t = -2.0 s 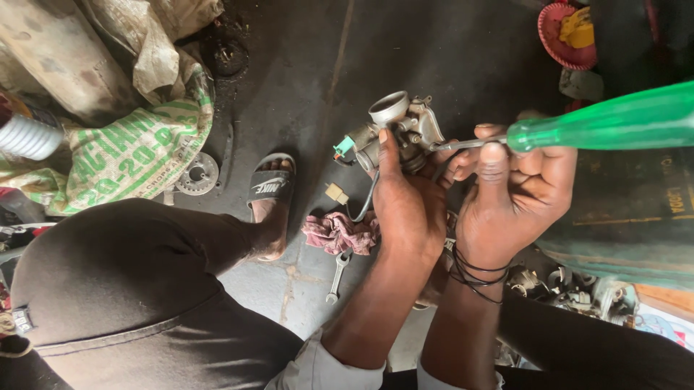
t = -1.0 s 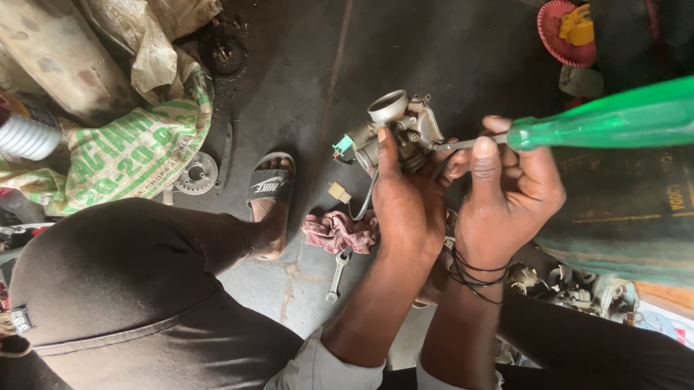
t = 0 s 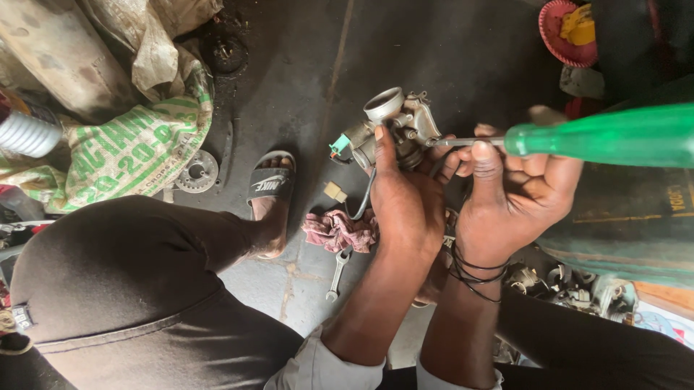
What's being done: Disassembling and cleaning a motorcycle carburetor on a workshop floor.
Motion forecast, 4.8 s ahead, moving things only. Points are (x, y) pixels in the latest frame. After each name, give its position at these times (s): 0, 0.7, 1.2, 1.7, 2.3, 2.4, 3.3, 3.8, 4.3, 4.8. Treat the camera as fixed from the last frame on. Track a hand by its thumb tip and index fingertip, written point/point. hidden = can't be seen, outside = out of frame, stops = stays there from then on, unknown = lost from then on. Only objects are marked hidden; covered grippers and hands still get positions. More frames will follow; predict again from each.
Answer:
metal carburetor with wires: (391, 128) (394, 129) (407, 117) (412, 116) (408, 115) (412, 116) (423, 118) (428, 117) (425, 115) (417, 118)
green-handled screwdriver: (588, 139) (605, 179) (554, 159) (533, 157) (514, 159) (517, 152) (532, 134) (535, 136) (533, 131) (520, 125)
left hand: (378, 134)/(415, 125) (378, 132)/(411, 120) (384, 140)/(426, 109) (389, 143)/(437, 109) (389, 145)/(424, 111) (394, 145)/(432, 115) (419, 151)/(421, 115) (427, 154)/(400, 120) (431, 154)/(401, 116) (411, 163)/(443, 149)
right hand: (481, 131)/(520, 121) (506, 143)/(523, 130) (460, 145)/(476, 165) (457, 141)/(473, 149) (455, 144)/(470, 141) (456, 145)/(475, 143) (474, 143)/(479, 149) (477, 143)/(480, 147) (476, 142)/(479, 146) (471, 140)/(478, 141)

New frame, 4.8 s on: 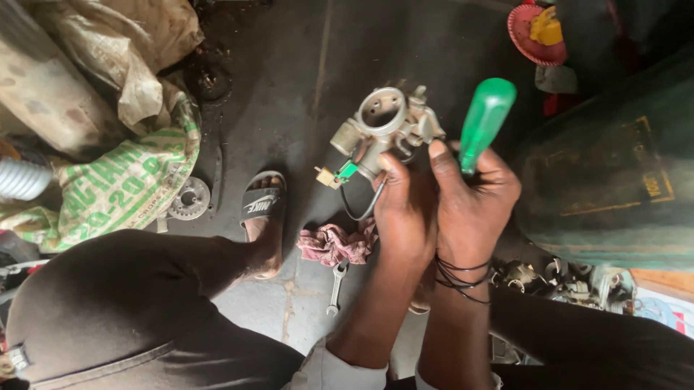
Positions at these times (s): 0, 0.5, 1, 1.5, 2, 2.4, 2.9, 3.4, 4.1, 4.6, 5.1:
green-handled screwdriver: (480, 130) (478, 130) (492, 124) (610, 185) (589, 168) (572, 168) (568, 173) (563, 147) (570, 152) (575, 140) (557, 157)
left hand: (385, 173)/(415, 157) (388, 171)/(414, 151) (389, 158)/(378, 127) (374, 156)/(382, 122) (370, 152)/(385, 121) (369, 153)/(384, 121) (374, 152)/(399, 121) (372, 153)/(403, 124) (374, 153)/(398, 124) (382, 156)/(412, 130) (377, 154)/(406, 129)
right hand: (437, 148)/(444, 147) (434, 147)/(444, 149) (445, 147)/(448, 151) (563, 162)/(563, 147) (532, 157)/(530, 158) (512, 156)/(523, 143) (464, 153)/(497, 153) (468, 149)/(475, 136) (473, 146)/(495, 133) (486, 148)/(482, 148) (476, 145)/(493, 118)

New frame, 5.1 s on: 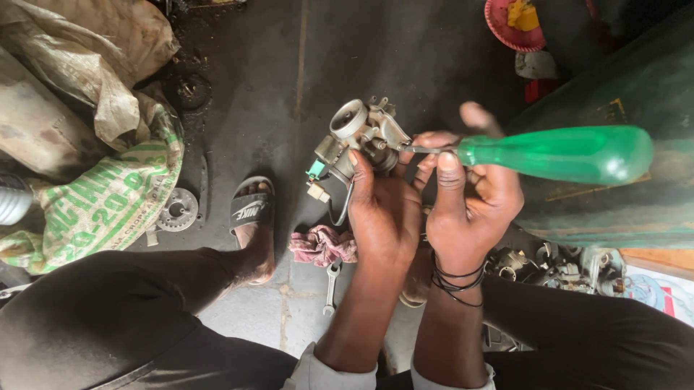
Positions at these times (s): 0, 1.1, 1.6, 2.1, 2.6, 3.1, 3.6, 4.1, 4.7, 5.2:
metal carburetor with wires: (360, 135) (360, 139) (356, 136) (356, 137) (355, 137) (358, 132) (359, 131) (354, 131) (351, 123) (291, 111)
green-handled screwdriver: (523, 152) (528, 129) (536, 125) (524, 134) (547, 147) (432, 142) (428, 154) (551, 157) (557, 155) (528, 134)
left hand: (350, 156)/(379, 128) (349, 160)/(379, 133) (347, 158)/(372, 128) (347, 158)/(375, 129) (343, 156)/(368, 127) (349, 153)/(368, 127) (351, 152)/(372, 127) (336, 151)/(369, 124) (324, 145)/(364, 110) (264, 131)/(300, 104)
right hand: (441, 144)/(458, 114) (445, 148)/(449, 139) (454, 146)/(471, 132) (444, 147)/(438, 138) (462, 153)/(451, 158) (402, 158)/(415, 148) (411, 158)/(419, 152) (458, 171)/(466, 163) (464, 154)/(467, 151) (369, 176)/(372, 183)

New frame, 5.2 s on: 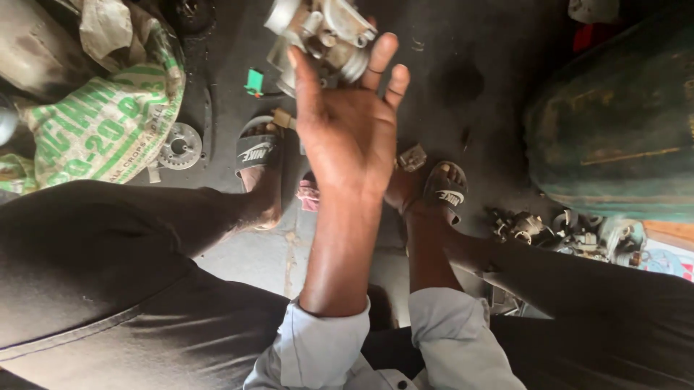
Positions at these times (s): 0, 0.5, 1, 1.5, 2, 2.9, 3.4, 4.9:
metal carburetor with wires: (323, 39) (330, 43) (373, 31) (401, 46) (397, 55) (394, 53) (388, 57) (404, 58)
green-handled screwdriver: (608, 87) (577, 68) (553, 54) outside (666, 124) (612, 132) (612, 117) (618, 123)
left hand: (289, 62)/(333, 32) (300, 57)/(345, 37) (325, 59)/(375, 16) (370, 66)/(411, 34) (370, 71)/(412, 43) (367, 71)/(403, 43) (361, 73)/(397, 46) (378, 71)/(420, 53)
right hand: (391, 134)/(393, 142) (398, 122)/(394, 133) (552, 81)/(526, 60) (662, 117)/outside (592, 108)/(637, 100) (519, 117)/(594, 96) (517, 103)/(608, 69) (498, 101)/(568, 78)

